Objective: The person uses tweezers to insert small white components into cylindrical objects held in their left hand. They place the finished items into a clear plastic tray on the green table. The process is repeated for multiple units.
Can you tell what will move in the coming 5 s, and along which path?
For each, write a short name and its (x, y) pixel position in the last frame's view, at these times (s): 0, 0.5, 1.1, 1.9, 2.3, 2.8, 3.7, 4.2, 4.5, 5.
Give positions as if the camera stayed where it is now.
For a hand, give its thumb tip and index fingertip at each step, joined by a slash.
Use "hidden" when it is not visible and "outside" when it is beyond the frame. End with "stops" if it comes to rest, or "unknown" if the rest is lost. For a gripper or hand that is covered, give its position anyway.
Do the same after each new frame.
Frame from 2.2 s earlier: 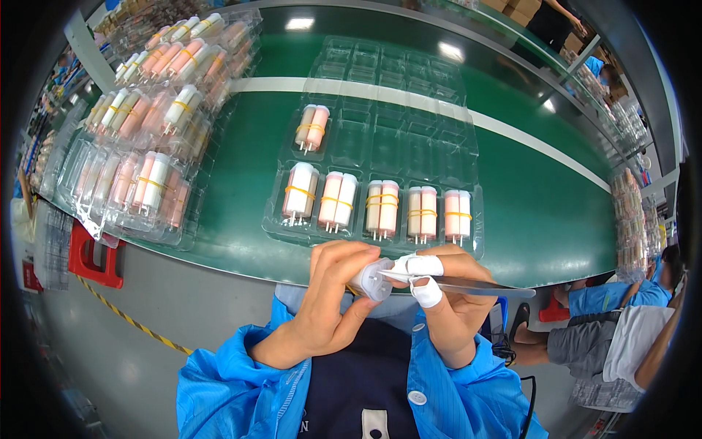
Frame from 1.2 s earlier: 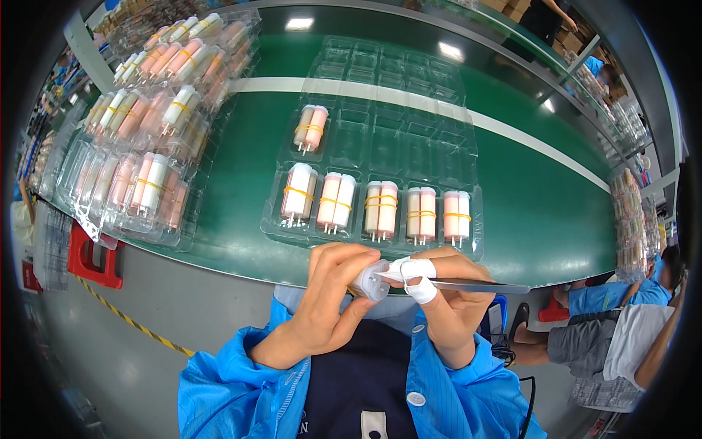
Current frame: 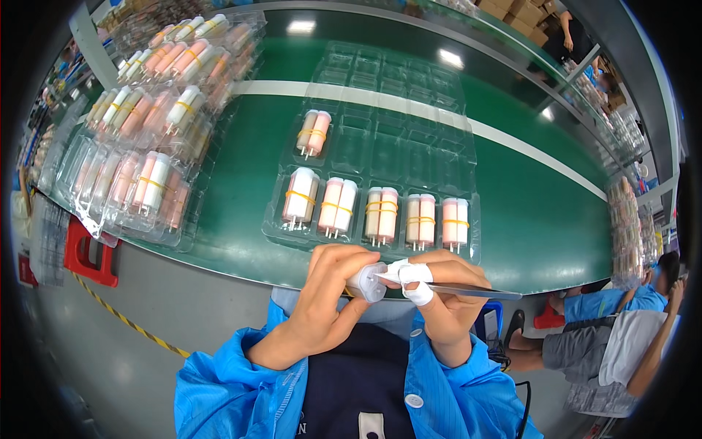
metal tweezers: (448, 288) (446, 286) (453, 262) (459, 283) (459, 294) (458, 290) (458, 294) (455, 289) (454, 282) (457, 283)
left hand: (374, 294)/(374, 258) (372, 291)/(372, 252) (363, 298)/(379, 259) (353, 299)/(377, 246) (342, 295)/(382, 248) (357, 303)/(370, 245) (378, 309)/(374, 268) (367, 306)/(377, 265) (369, 306)/(379, 265) (374, 305)/(377, 261)
right hand: (403, 285)/(405, 268) (400, 280)/(399, 265) (404, 276)/(396, 266) (430, 286)/(425, 270) (422, 301)/(423, 281) (419, 296)/(421, 274) (417, 295)/(420, 274) (408, 289)/(410, 274) (406, 284)/(405, 273) (410, 288)/(413, 270)

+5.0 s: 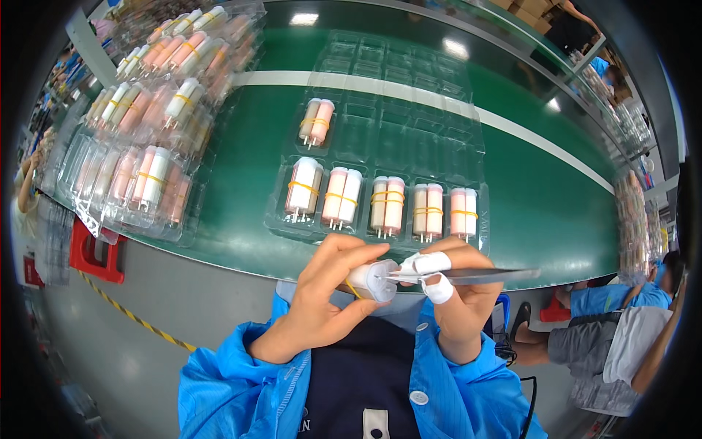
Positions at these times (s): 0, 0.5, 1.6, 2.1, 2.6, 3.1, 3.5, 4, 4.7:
metal tweezers: (464, 277) (460, 291) (458, 287) (460, 273) (459, 281) (457, 283) (461, 275) (462, 284) (456, 278)
rubber-banded bundle of pastel tubes: (371, 281) (362, 282) (363, 281) (366, 288) (358, 276) (358, 274) (362, 270) (360, 276) (362, 277)
left hand: (379, 298)/(382, 253) (379, 298)/(375, 256) (378, 294)/(372, 255) (366, 293)/(379, 259) (377, 298)/(369, 250) (378, 302)/(374, 246) (364, 292)/(367, 240) (374, 289)/(357, 257) (369, 282)/(357, 261)
right hand: (416, 282)/(419, 264) (409, 291)/(417, 265) (408, 280)/(408, 265) (406, 279)/(403, 267) (418, 283)/(417, 266) (413, 284)/(413, 267) (417, 279)/(417, 259) (417, 283)/(422, 259) (409, 278)/(413, 259)

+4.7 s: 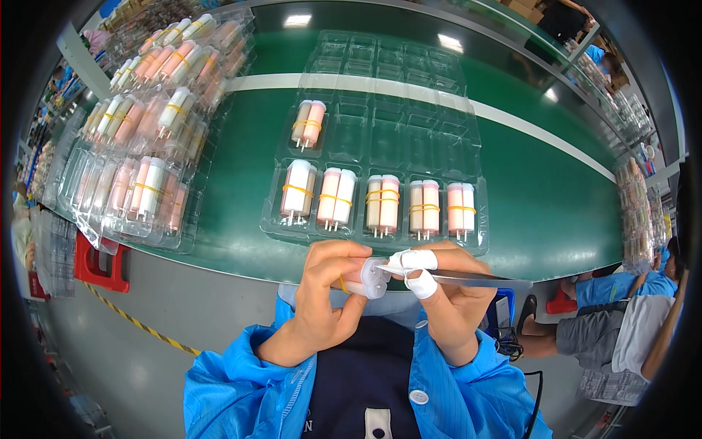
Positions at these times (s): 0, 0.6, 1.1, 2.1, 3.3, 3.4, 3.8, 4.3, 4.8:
metal tweezers: (454, 277) (453, 275) (452, 275) (451, 278) (450, 282) (451, 281) (457, 260) (474, 256) (465, 270)
left hand: (368, 283)/(353, 262) (365, 284)/(356, 263) (363, 279)/(355, 263) (364, 277)/(353, 261) (362, 279)/(351, 261) (362, 277)/(351, 259) (355, 278)/(368, 264) (370, 286)/(349, 257) (365, 291)/(357, 237)
right hand: (406, 279)/(410, 259) (407, 278)/(411, 257) (407, 276)/(409, 258) (403, 276)/(406, 258) (400, 279)/(404, 263) (401, 277)/(404, 262) (401, 269)/(400, 262) (441, 260)/(436, 246) (429, 276)/(427, 258)

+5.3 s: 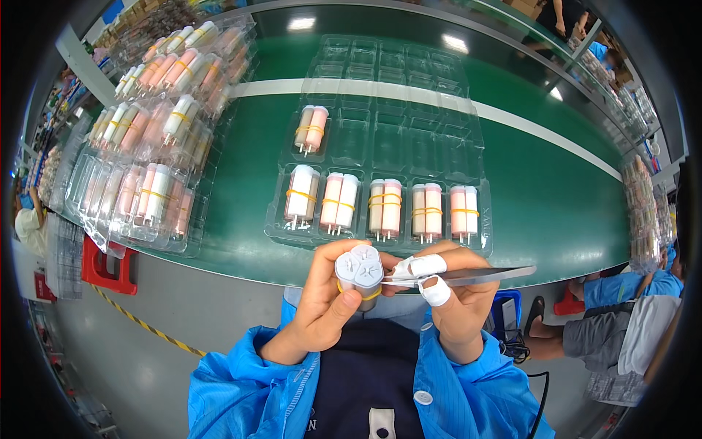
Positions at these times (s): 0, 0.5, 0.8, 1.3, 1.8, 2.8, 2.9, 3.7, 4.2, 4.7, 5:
metal tweezers: (460, 277) (460, 271) (463, 283) (460, 285) (462, 281) (462, 285) (460, 287) (473, 269) (468, 280) (466, 284) (463, 291)
left hand: (358, 296)/(365, 244) (366, 296)/(354, 239) (373, 292)/(361, 250) (370, 296)/(365, 256) (370, 296)/(367, 256) (376, 292)/(368, 256) (372, 293)/(372, 255) (373, 304)/(364, 246) (355, 298)/(376, 242) (350, 288)/(382, 242) (345, 281)/(382, 236)
right hand: (421, 284)/(419, 266) (417, 275)/(420, 254) (417, 283)/(421, 259) (412, 283)/(417, 262) (413, 280)/(418, 259) (412, 279)/(411, 264) (411, 279)/(409, 266) (437, 274)/(434, 256) (423, 284)/(423, 263) (419, 288)/(419, 267) (414, 294)/(416, 271)

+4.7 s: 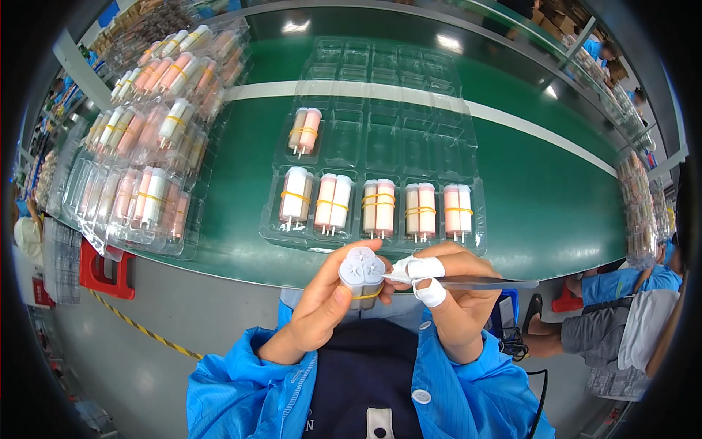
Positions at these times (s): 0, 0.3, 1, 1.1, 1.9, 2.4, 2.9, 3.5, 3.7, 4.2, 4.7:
metal tweezers: (461, 282) (457, 289) (551, 240) (555, 239) (545, 241) (541, 240) (540, 239) (539, 240) (537, 240) (534, 240) (532, 235)
rubber-banded bundle of pastel tubes: (362, 278) (362, 276) (359, 280) (360, 282) (371, 277) (376, 285) (378, 288) (373, 295) (366, 286) (349, 121) (372, 143)
left hand: (345, 288)/(377, 242) (340, 280)/(377, 236) (333, 276)/(378, 237) (332, 275)/(378, 241) (360, 290)/(376, 244) (381, 309)/(374, 262) (385, 312)/(371, 268) (387, 313)/(377, 279) (381, 298)/(365, 260) (355, 131)/(335, 97) (342, 168)/(311, 136)
right hand: (414, 286)/(413, 266) (408, 293)/(411, 270) (543, 229)/(543, 210) (545, 224)/(545, 209) (532, 223)/(535, 213) (527, 223)/(529, 212) (524, 222)/(527, 211) (520, 222)/(525, 213) (519, 222)/(522, 213) stops

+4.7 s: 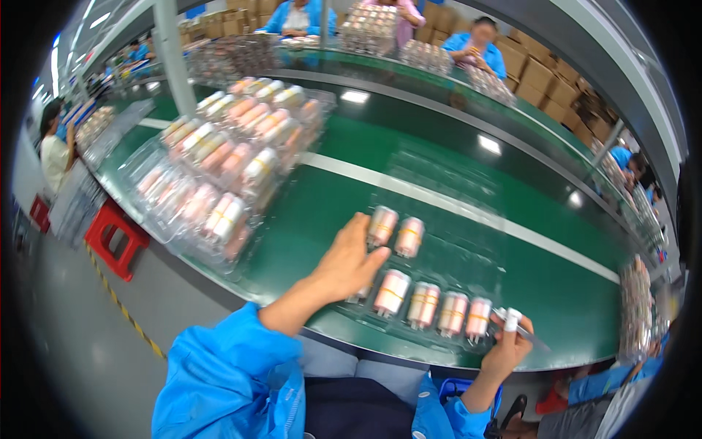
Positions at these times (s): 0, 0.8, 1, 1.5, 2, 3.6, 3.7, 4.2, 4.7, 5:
metal tweezers: (520, 330) (529, 328) (536, 341) (453, 358) (442, 363) (437, 356) stops
rubber-banded bundle of pastel tubes: (215, 153) (196, 153) (206, 156) (212, 164) (365, 337) (365, 347) stops
left hand: (381, 251)/(361, 218) (211, 158)/(202, 143) (211, 158)/(202, 147) (200, 182)/(200, 154) (362, 354)/(366, 319) (370, 368)/(379, 328) stops
right hand: (510, 319)/(512, 312) (521, 314)/(522, 306) (525, 325)/(528, 316) (423, 352)/(428, 344) (418, 355)/(423, 344) (400, 355)/(404, 338) (399, 354)/(404, 336) (398, 351)/(404, 333) stops

